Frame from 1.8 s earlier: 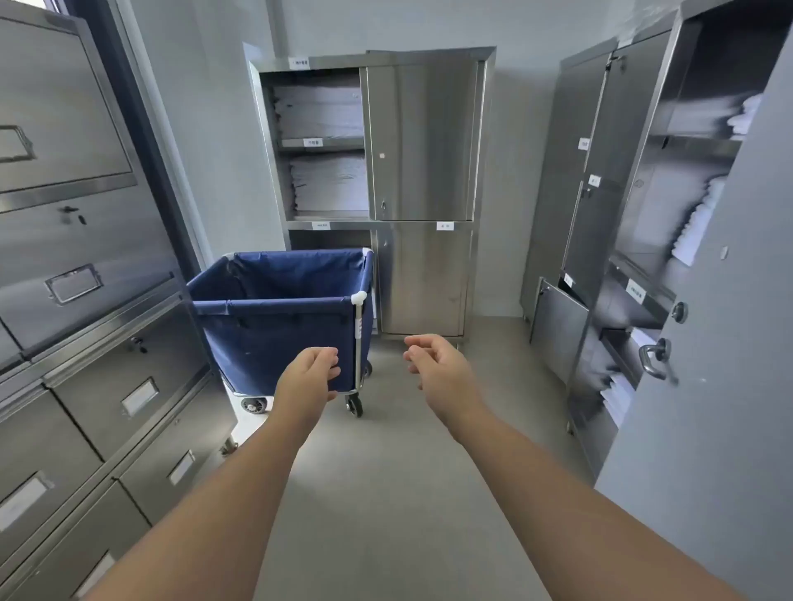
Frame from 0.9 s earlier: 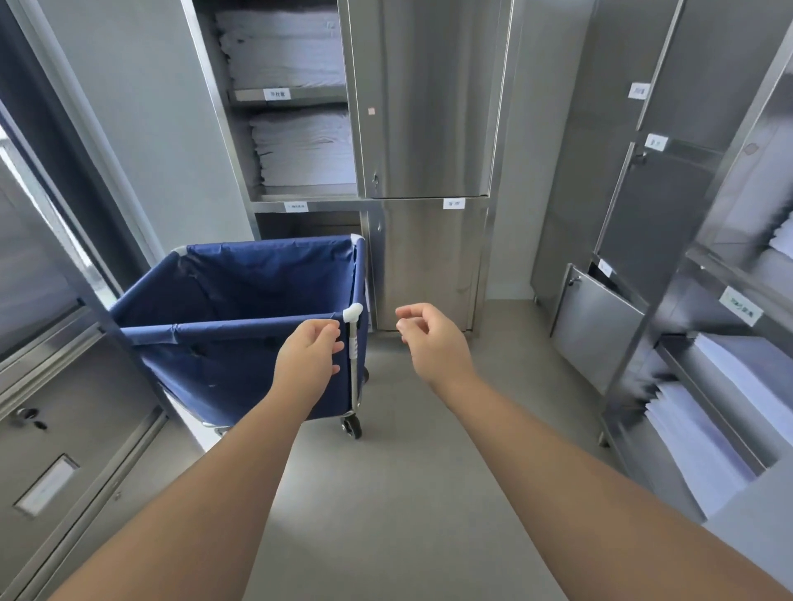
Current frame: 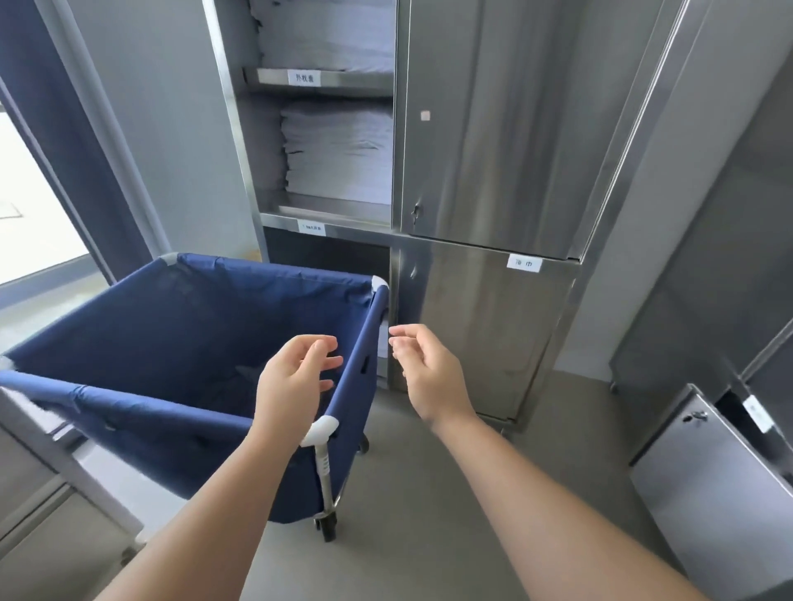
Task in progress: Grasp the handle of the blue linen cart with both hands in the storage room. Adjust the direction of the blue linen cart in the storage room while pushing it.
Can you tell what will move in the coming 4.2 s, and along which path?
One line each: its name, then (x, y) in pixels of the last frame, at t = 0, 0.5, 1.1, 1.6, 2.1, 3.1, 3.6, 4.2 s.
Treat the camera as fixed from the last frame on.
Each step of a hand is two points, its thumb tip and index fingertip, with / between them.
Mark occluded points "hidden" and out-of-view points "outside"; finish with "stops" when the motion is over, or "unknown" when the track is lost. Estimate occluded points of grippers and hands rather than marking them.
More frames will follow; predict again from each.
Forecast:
blue linen cart: (217, 369) (217, 369) (217, 369) (217, 369) (217, 369) (222, 367) (235, 373) (259, 379)
left hand: (317, 346)/(336, 345) (342, 290)/(349, 298) (356, 286)/(357, 284) (344, 296)/(335, 299) (358, 336)/(342, 341) (357, 377)/(349, 384) (374, 379)/(366, 387) (407, 382)/(400, 390)
right hand: (398, 340)/(388, 335) (392, 274)/(387, 273) (384, 263)/(377, 263) (363, 278)/(354, 276) (364, 302)/(350, 301) (370, 340)/(364, 341) (385, 340)/(379, 342) (413, 341)/(406, 344)

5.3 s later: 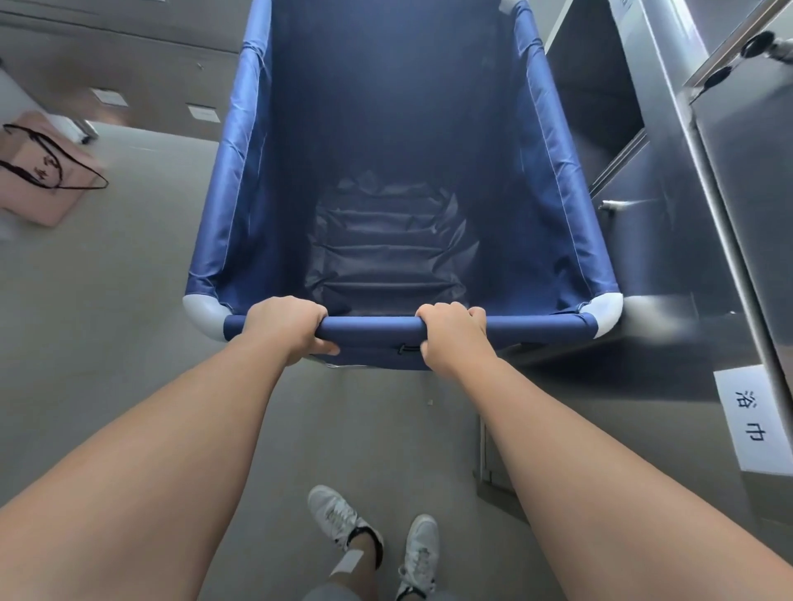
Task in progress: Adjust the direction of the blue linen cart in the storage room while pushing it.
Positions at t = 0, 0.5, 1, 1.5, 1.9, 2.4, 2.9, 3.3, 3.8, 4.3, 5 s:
blue linen cart: (396, 174) (401, 212) (392, 223) (372, 250) (368, 253) (344, 224) (340, 243) (353, 267) (333, 286) (270, 292) (220, 279)
left hand: (339, 343)/(319, 332) (333, 392)/(308, 381) (329, 410)/(299, 399) (317, 467)/(283, 458) (319, 466)/(287, 456) (274, 422)/(242, 414) (270, 444)/(239, 434) (281, 476)/(243, 473) (266, 508)/(229, 505) (237, 535)/(196, 536) (224, 510)/(181, 524)
right hand: (433, 338)/(420, 324) (434, 386)/(437, 358) (435, 399)/(443, 373) (431, 439)/(441, 416) (432, 439)/(449, 426) (401, 409)/(407, 386) (397, 443)/(408, 406) (411, 458)/(418, 456) (410, 475)/(415, 477) (383, 470)/(383, 470) (353, 433)/(353, 429)

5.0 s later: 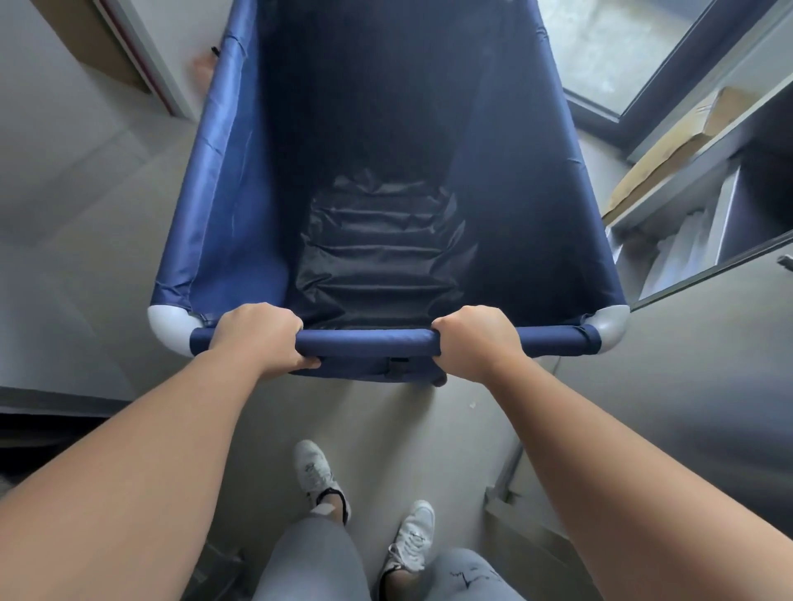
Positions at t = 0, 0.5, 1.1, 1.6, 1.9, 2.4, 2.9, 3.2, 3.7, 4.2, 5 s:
blue linen cart: (388, 176) (390, 155) (388, 126) (418, 181) (429, 209) (381, 193) (293, 197) (294, 182) (271, 128) (284, 96) (304, 67)
left hand: (318, 356)/(286, 347) (328, 324)/(297, 316) (332, 290)/(304, 282) (378, 379)/(350, 371) (396, 412)/(374, 411) (353, 387)/(327, 379) (303, 403)/(273, 402) (313, 379)/(281, 380) (285, 314)/(260, 314) (310, 277)/(285, 279) (349, 233)/(327, 235)
right hand: (443, 349)/(444, 346) (447, 315)/(451, 316) (444, 282)/(448, 283) (499, 355)/(504, 353) (529, 380)/(533, 377) (478, 341)/(479, 336) (424, 334)/(421, 333) (428, 321)/(422, 314) (395, 260)/(390, 261) (408, 225)/(411, 224) (428, 178)/(430, 179)

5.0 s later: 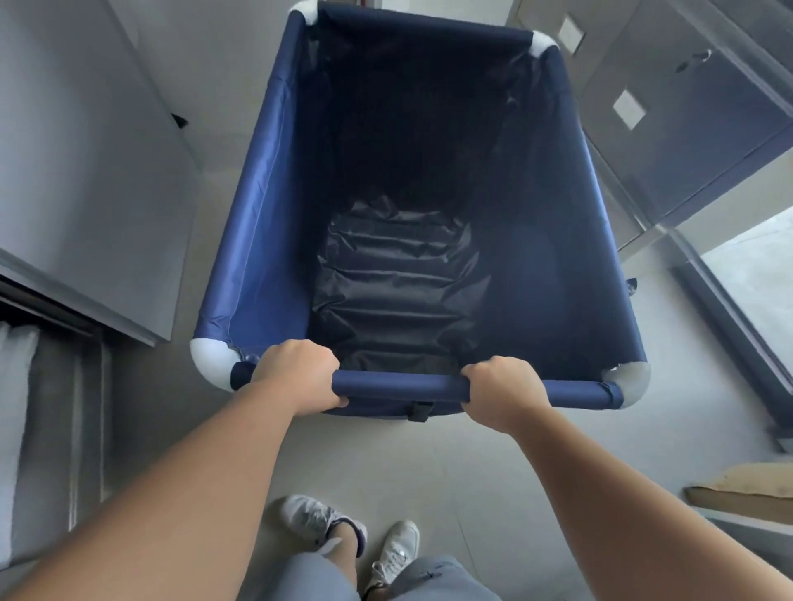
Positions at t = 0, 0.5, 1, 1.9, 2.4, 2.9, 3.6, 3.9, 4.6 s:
blue linen cart: (415, 219) (442, 210) (451, 211) (405, 175) (412, 148) (404, 129) (418, 117) (403, 104) (389, 62)
left hand: (345, 395)/(322, 385) (382, 380)/(361, 373) (411, 395)/(386, 389) (384, 344)/(363, 347) (406, 313)/(391, 283) (397, 287)/(378, 289) (422, 270)/(401, 274) (408, 253)/(386, 256) (411, 196)/(392, 200)
right hand: (468, 389)/(470, 390) (498, 366)/(503, 367) (518, 360)/(516, 359) (485, 307)/(485, 306) (491, 280)/(492, 279) (481, 254)/(480, 258) (503, 228)/(497, 236) (489, 215)/(483, 222) (488, 160)/(476, 168)

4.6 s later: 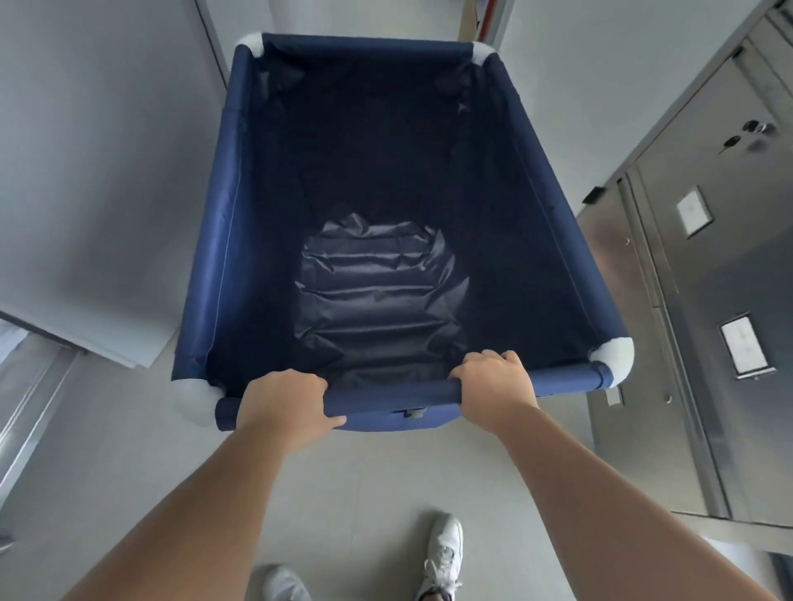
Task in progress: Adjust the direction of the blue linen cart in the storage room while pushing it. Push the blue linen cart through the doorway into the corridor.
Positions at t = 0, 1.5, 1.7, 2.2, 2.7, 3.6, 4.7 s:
blue linen cart: (382, 232) (360, 83) (358, 64) (344, 22) outside outside outside
left hand: (338, 411)/(310, 408) (308, 198)/(300, 200) (304, 175)/(300, 178) (294, 123)/(291, 125) (286, 86)/(280, 87) (302, 24)/(299, 27) outside
right hand: (473, 390)/(456, 389) (415, 201)/(405, 200) (410, 179)/(401, 177) (392, 133)/(384, 130) (374, 92)/(365, 93) (377, 30)/(370, 30) outside

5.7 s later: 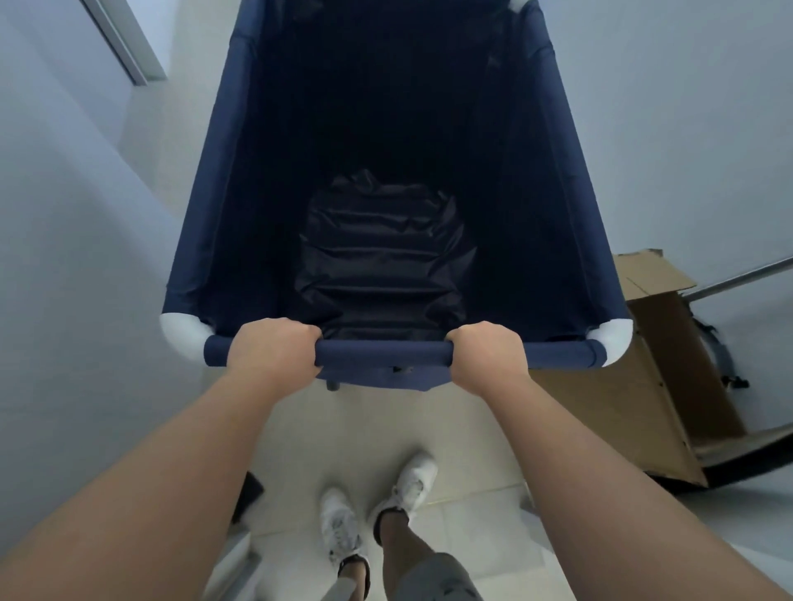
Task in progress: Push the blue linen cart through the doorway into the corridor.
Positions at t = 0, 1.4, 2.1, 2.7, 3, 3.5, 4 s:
blue linen cart: (390, 182) (408, 41) (444, 25) outside outside outside outside
left hand: (314, 353)/(311, 351) (325, 169)/(324, 167) (353, 133)/(352, 130) (385, 100)/(383, 97) (398, 83)/(398, 83) (434, 61)/(432, 59) (459, 49)/(458, 42)
right hand: (464, 363)/(454, 358) (446, 192)/(440, 190) (457, 172)/(458, 162) (491, 127)/(486, 126) (497, 124)/(490, 123) (524, 95)/(526, 93) (553, 73)/(549, 72)

